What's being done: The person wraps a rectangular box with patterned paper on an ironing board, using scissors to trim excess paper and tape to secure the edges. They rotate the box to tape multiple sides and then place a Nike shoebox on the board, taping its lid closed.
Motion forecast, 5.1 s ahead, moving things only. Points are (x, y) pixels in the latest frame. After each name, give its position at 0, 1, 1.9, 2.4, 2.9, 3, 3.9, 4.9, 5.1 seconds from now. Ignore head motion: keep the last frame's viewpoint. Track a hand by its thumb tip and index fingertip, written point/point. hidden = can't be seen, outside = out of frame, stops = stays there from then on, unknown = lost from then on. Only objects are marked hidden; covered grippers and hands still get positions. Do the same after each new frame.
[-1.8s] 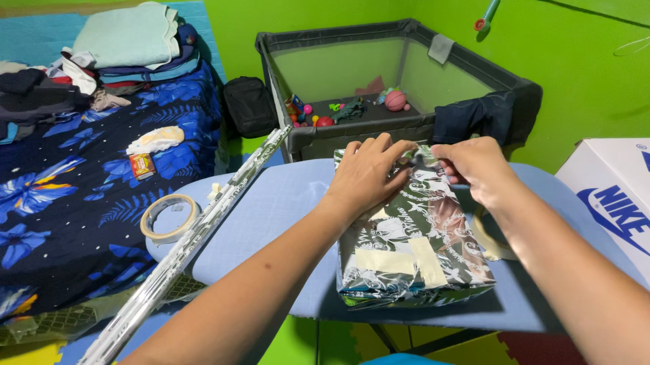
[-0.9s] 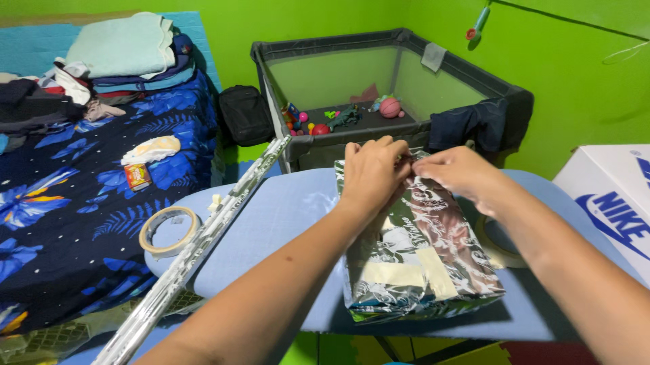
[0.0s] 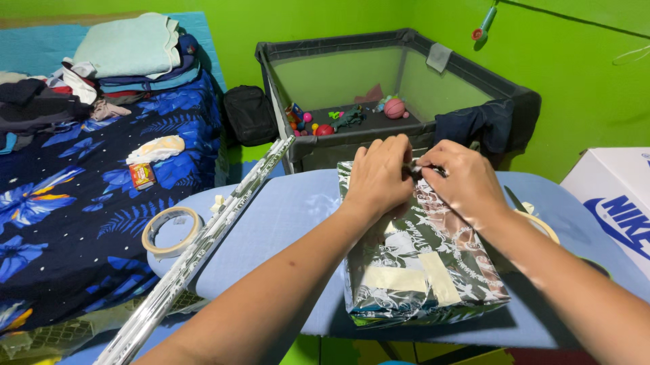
wide masking tape roll: (528, 235) (528, 235) (502, 205) (507, 196) (531, 199) (513, 194) (480, 183) (519, 176) (487, 180)
left hand: (407, 174)/(406, 159) (398, 196)/(405, 185) (424, 178)/(418, 162) (447, 173)/(442, 173) (442, 183)/(427, 184) (455, 184)/(433, 180) (418, 167)/(395, 184) (408, 175)/(405, 159) (451, 179)/(458, 149)
right hand: (423, 172)/(422, 164) (427, 194)/(418, 185) (518, 175)/(504, 181) (482, 199)/(470, 175) (516, 178)/(511, 172) (548, 177)/(548, 174) (534, 232)/(518, 221) (540, 123)/(535, 124) (494, 129)/(499, 131)

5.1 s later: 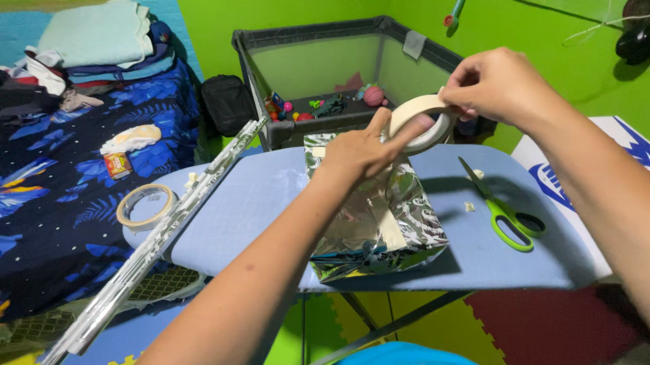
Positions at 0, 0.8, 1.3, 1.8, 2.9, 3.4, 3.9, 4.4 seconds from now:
wide masking tape roll: (421, 124) (426, 139) (504, 144) (463, 188) (448, 188) (436, 190) (431, 192) (431, 188)
green-handled scissors: (499, 209) (499, 209) (499, 209) (499, 209) (514, 212) (553, 159) (520, 158) (511, 155)
left hand: (413, 144)/(420, 117) (408, 143)/(390, 130) (432, 142)/(402, 120) (455, 163)/(428, 139) (443, 140)/(437, 123) (438, 145)/(446, 116) (437, 139)/(444, 113) (435, 137)/(441, 112)
right hand: (452, 99)/(457, 101) (489, 105)/(486, 110) (511, 90)/(507, 93) (439, 145)/(455, 150) (524, 238)/(541, 234) (579, 189)/(582, 175) (545, 181)/(541, 162) (534, 169)/(542, 162)

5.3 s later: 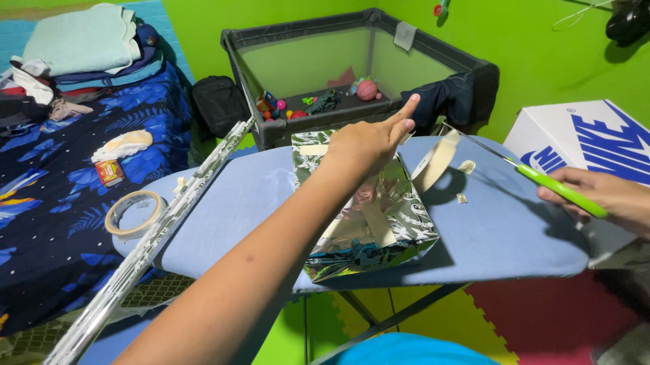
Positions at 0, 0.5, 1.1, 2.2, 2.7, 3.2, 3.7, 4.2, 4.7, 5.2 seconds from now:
wide masking tape roll: (435, 162) (449, 187) stops
green-handled scissors: (530, 172) (550, 204) (532, 209) stops
short strip of masking tape: hidden hidden hidden (399, 130) (373, 134) (374, 140) (367, 134) (376, 142) stops
left hand: (408, 128)/(414, 97) (412, 131)/(415, 101) (403, 132)/(405, 97) (401, 177)/(369, 114) (399, 174)/(368, 152) (403, 174)/(369, 144) (404, 178)/(365, 146) (401, 185)/(361, 145) (403, 183)/(361, 153) (399, 181)/(360, 146)
right hand: (546, 194)/(552, 197) (549, 228)/(576, 244) (439, 137)/(429, 143) (408, 123)/(410, 126) (377, 128)/(392, 130) (372, 135)/(378, 135) (379, 138)/(383, 137) (377, 143)/(396, 142) (388, 136)/(390, 142) (387, 140)/(384, 126)

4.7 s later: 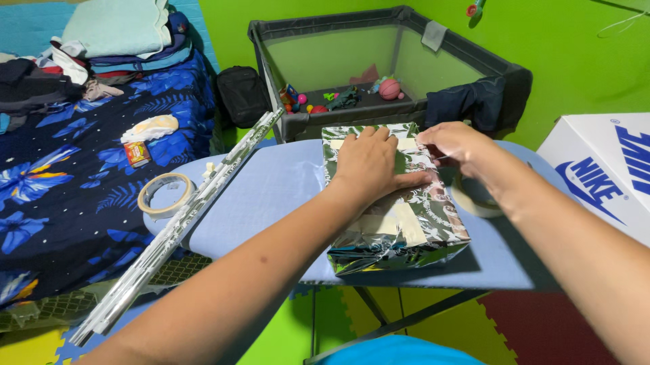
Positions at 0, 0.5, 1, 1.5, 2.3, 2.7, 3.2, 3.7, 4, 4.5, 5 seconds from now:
wide masking tape roll: (481, 195) (481, 195) (481, 195) (486, 189) (521, 188) (527, 174) (544, 166) (519, 175) (508, 185) (489, 183) (500, 196)
left hand: (432, 183)/(388, 150) (428, 182)/(388, 143) (356, 136)/(363, 119) (374, 153)/(377, 149) (519, 214)/(515, 176) (523, 187)/(501, 178) (558, 167)/(529, 163) (527, 159)/(499, 142) (537, 137)/(522, 131) (535, 125)/(522, 125) (533, 119)/(525, 120)
right hand: (414, 135)/(416, 142) (414, 139)/(412, 125) (400, 146)/(401, 148) (479, 166)/(475, 160) (510, 191)/(512, 178) (536, 149)/(533, 146) (556, 141)/(554, 135) (584, 119)/(585, 112) (550, 131)/(534, 115) (500, 183)/(493, 190) (494, 184)/(485, 204)

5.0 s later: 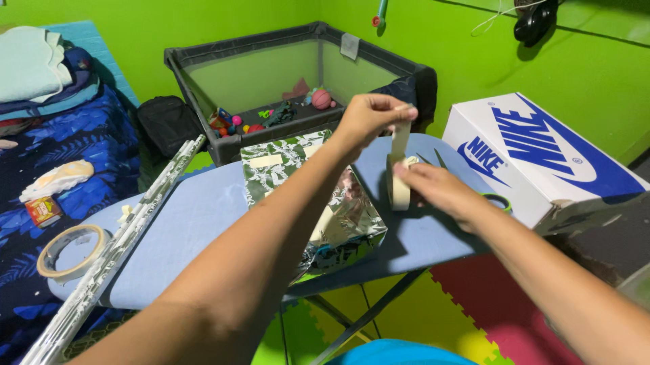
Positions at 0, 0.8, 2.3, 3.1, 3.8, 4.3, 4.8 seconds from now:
wide masking tape roll: (400, 184) (389, 179) (388, 193) (370, 191) (342, 188) stops
green-handled scissors: (472, 193) (473, 194) (448, 180) stops
long strip of masking tape: hidden hidden (335, 130) (233, 166) (232, 133) (253, 134) (258, 145)
left hand: (417, 111)/(414, 113) (419, 114)/(414, 117) (354, 126)/(347, 118) (279, 136)/(283, 143) (262, 119)/(257, 119) (269, 124)/(253, 127) (274, 139)/(267, 143)
right hand: (403, 173)/(403, 191) (486, 210)/(498, 206) (390, 186)/(394, 191) (299, 151)/(304, 162) (305, 126)/(309, 135) (302, 122)/(310, 128) (304, 132)/(317, 138)

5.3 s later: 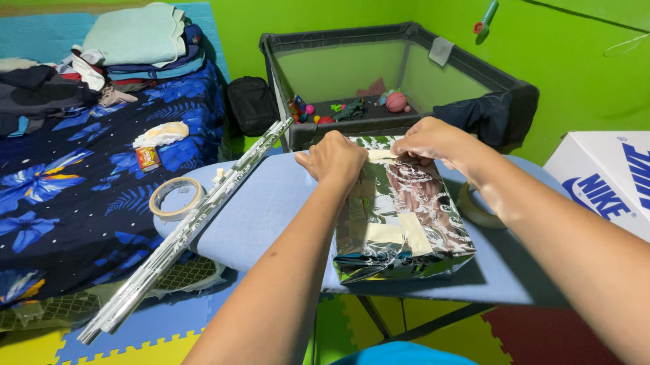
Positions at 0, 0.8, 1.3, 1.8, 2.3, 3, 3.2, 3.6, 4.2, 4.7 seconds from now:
box wrapped in green patterned foil paper: (400, 208) (400, 208) (400, 208) (400, 208) (400, 208) (391, 205) (395, 208) (394, 175) (393, 166) (387, 195)
left hand: (357, 153)/(352, 151) (360, 154)/(362, 150) (363, 158)/(366, 153) (362, 157)/(359, 152) (363, 149)/(374, 143) (373, 215)/(335, 189) (342, 199)/(347, 203) (367, 171)/(341, 152) (366, 204)/(422, 161) (350, 215)/(315, 186)
right hand: (392, 150)/(402, 155) (408, 143)/(428, 147) (429, 165)/(421, 160) (432, 149)/(439, 145) (421, 141)/(425, 135) (434, 206)/(426, 180) (451, 206)/(435, 205) (447, 190)/(438, 194) (506, 114)/(456, 151) (465, 196)/(458, 208)

